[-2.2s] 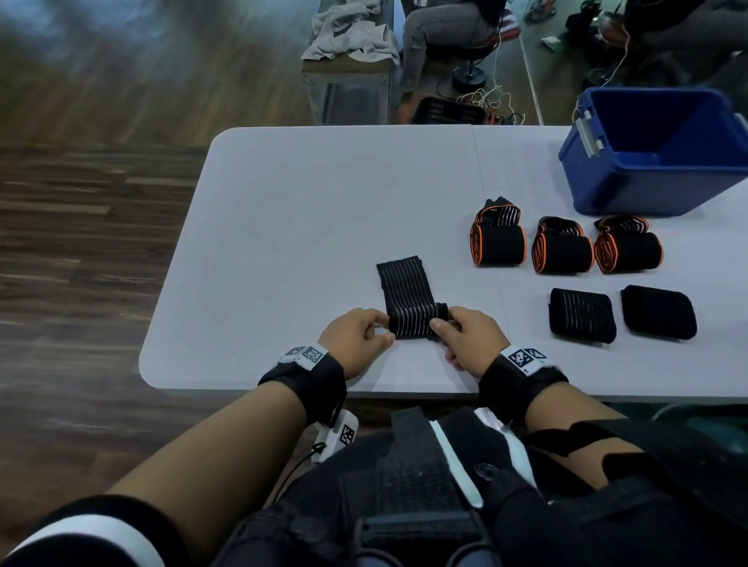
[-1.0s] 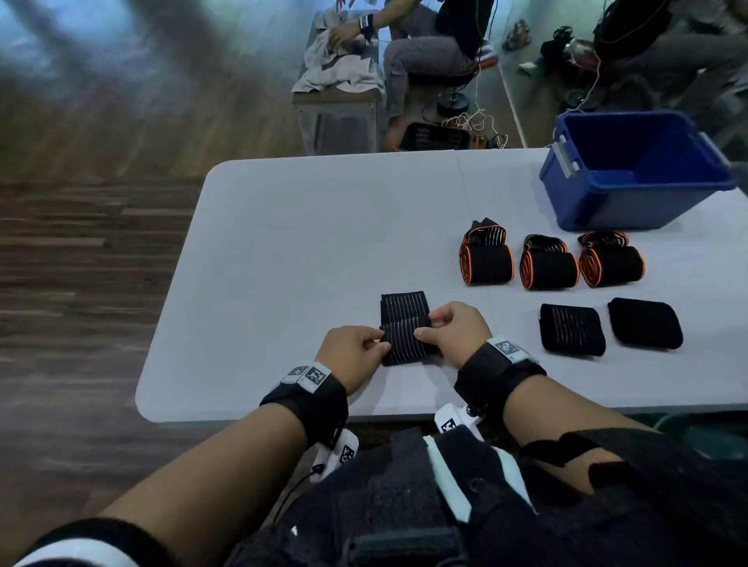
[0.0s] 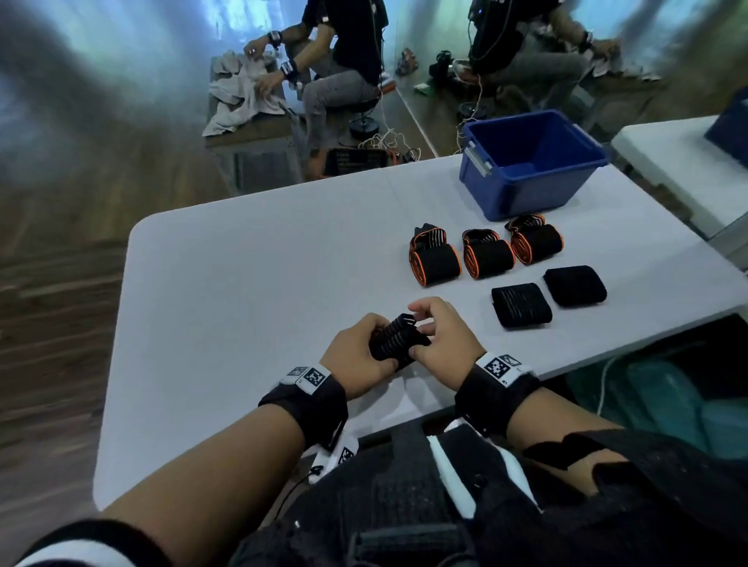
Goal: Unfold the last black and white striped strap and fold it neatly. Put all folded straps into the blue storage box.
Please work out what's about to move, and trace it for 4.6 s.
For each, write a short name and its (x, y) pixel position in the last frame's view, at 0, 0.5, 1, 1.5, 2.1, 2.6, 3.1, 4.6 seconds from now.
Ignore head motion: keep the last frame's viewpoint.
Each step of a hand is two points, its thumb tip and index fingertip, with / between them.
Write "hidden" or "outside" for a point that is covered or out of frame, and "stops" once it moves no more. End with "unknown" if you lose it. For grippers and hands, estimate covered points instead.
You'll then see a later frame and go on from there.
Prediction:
black and white striped strap: (397, 340) (428, 368) (443, 338) (451, 326) stops
black and white striped strap: (575, 285) (575, 285) (575, 285) (575, 285) (573, 286) (562, 289) (577, 294) (611, 241)
blue storage box: (529, 164) (529, 164) (529, 164) (529, 164) (529, 164) (534, 156) (581, 161) (683, 204)
left hand: (396, 363)/(390, 333) (416, 367)/(407, 346) (426, 343)/(422, 340) (438, 317)/(431, 317) (493, 183)/(480, 178) (504, 166)/(488, 160) (539, 164)/(528, 154) (608, 205)/(603, 191)
right hand: (416, 350)/(408, 309) (437, 371)/(452, 359) (469, 346)/(473, 328) (545, 309)/(539, 300) (602, 291)/(576, 264) (574, 294)/(566, 270) (596, 305)/(592, 275) (612, 223)/(616, 220)

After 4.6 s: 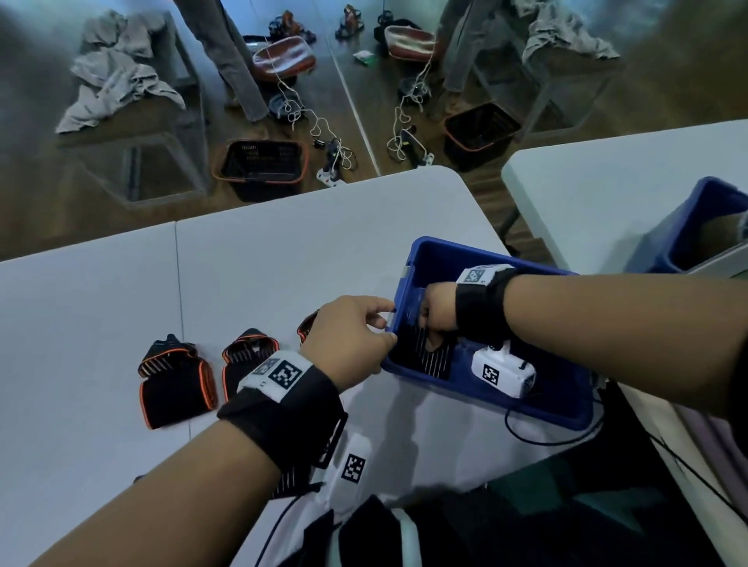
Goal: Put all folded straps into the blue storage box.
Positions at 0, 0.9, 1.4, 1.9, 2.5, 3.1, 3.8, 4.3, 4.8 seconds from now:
black and white striped strap: (428, 353) (347, 347) stops
orange-edged black rolled strap: (309, 326) (335, 347) (335, 346) (318, 291) (426, 294) (406, 317) (346, 298) stops
orange-edged black rolled strap: (249, 359) (249, 359) (249, 359) (249, 359) (249, 359) (249, 359) (249, 359) (267, 371) (261, 369)
blue storage box: (491, 333) (500, 333) (488, 332) (487, 331) (496, 336) (491, 338) (429, 315) (400, 310) (400, 312)
left hand: (389, 332)/(395, 304) (344, 331)/(337, 303) (348, 368)/(343, 341) (340, 319)/(352, 281) (444, 302)/(463, 284) (460, 328)/(451, 311) (318, 286)/(326, 270) (262, 411)/(271, 364) (259, 401)/(260, 363)
right hand: (429, 330)/(431, 329) (559, 353)/(575, 314) (528, 416)/(580, 368) (527, 413)/(577, 369) (525, 410)/(575, 367) (525, 415)/(577, 366) (479, 380)/(517, 329) (457, 368)/(486, 316) (457, 371)/(486, 318)

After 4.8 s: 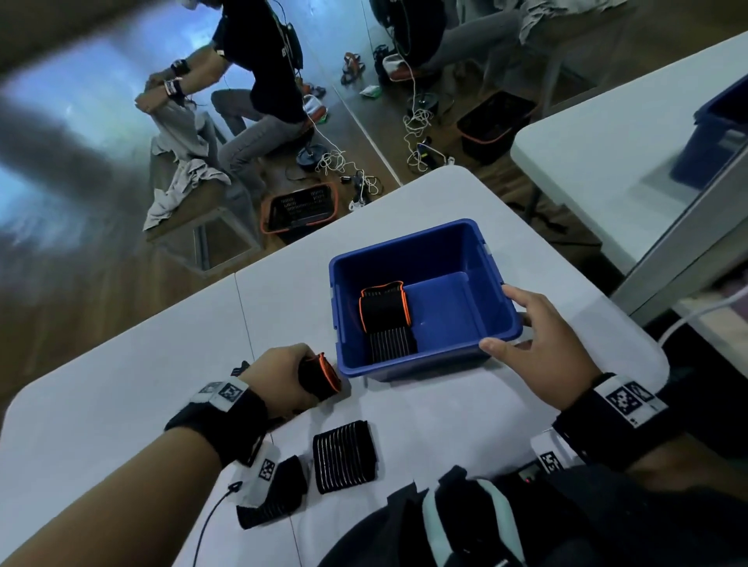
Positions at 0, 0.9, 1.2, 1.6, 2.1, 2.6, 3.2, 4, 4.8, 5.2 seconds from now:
black and white striped strap: (345, 456) (345, 456) (345, 456) (345, 456) (345, 456) (345, 456) (353, 462) (378, 256) (411, 304) (391, 300)
orange-edged black rolled strap: (318, 376) (443, 325) (438, 332) (433, 335) (406, 337) stops
blue storage box: (423, 300) (427, 296) (425, 303) (421, 305) (426, 307) (402, 303) (402, 303) (403, 306) (405, 310) (398, 309)
left hand: (319, 401)/(314, 369) (440, 346)/(439, 320) (438, 331)/(445, 312) (439, 309)/(449, 305) (430, 305)/(437, 300) (342, 430)/(342, 408) (344, 485)/(351, 439) (379, 273)/(379, 252) (413, 284)/(411, 282) (397, 280)/(395, 269)
right hand: (485, 342)/(503, 288) (484, 339)/(506, 286) (485, 337)/(509, 284) (484, 338)/(505, 284) (483, 341)/(503, 287) (465, 341)/(483, 287) (467, 339)/(483, 288) (463, 339)/(482, 286) (467, 339)/(483, 287) (457, 337)/(473, 283)

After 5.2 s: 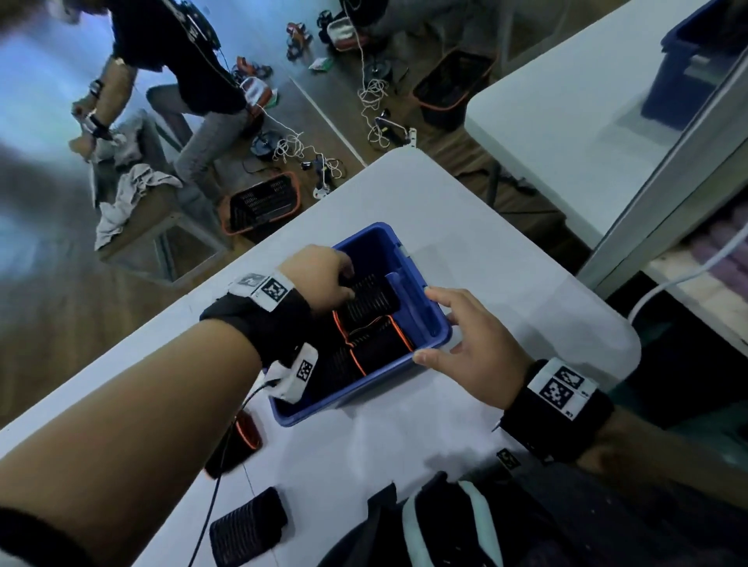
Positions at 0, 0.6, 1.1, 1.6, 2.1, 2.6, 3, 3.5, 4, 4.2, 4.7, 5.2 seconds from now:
black and white striped strap: (248, 527) (248, 527) (248, 527) (248, 527) (248, 527) (248, 527) (248, 527) (248, 527) (257, 536) (248, 542) (284, 334) (325, 342)
orange-edged black rolled strap: (234, 442) (224, 441) (230, 447) (184, 411) (290, 353) (307, 363) (299, 373) (267, 399) stops
blue storage box: (353, 325) (330, 329) (327, 334) (327, 334) (330, 335) (333, 335) (333, 336) (324, 333) (299, 345) (299, 346) (303, 349) (307, 350)
left hand: (350, 292)/(348, 278) (228, 464)/(220, 409) (237, 468)/(226, 431) (196, 432)/(179, 397) (283, 364)/(287, 324) (303, 369)/(299, 337) (300, 352)/(302, 313) (235, 516)/(240, 477) (252, 553)/(250, 523) (247, 556)/(241, 531) (290, 355)/(279, 318) (319, 333)/(323, 306)
right hand: (416, 352)/(428, 289) (400, 356)/(408, 296) (398, 362)/(407, 302) (398, 363)/(407, 303) (397, 362)/(407, 302) (396, 362)/(407, 300) (397, 362)/(408, 299) (395, 361)/(403, 300) (370, 369)/(377, 311) stops

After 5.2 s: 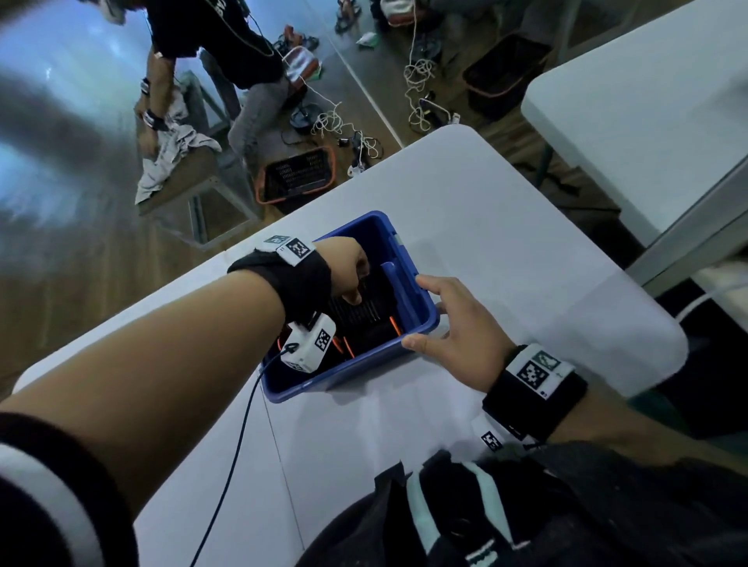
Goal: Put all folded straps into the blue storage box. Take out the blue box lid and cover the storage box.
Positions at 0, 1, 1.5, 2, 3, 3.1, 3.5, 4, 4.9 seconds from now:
blue storage box: (348, 309) (339, 306) (339, 310) (350, 339) hidden hidden hidden hidden hidden
left hand: (357, 297)/(362, 272) (268, 312)/(243, 301) (263, 339)/(247, 313) (272, 352)/(260, 321) unknown
right hand: (406, 337)/(419, 277) (412, 337)/(416, 279) (415, 340)/(418, 283) (426, 391)/(437, 332) unknown

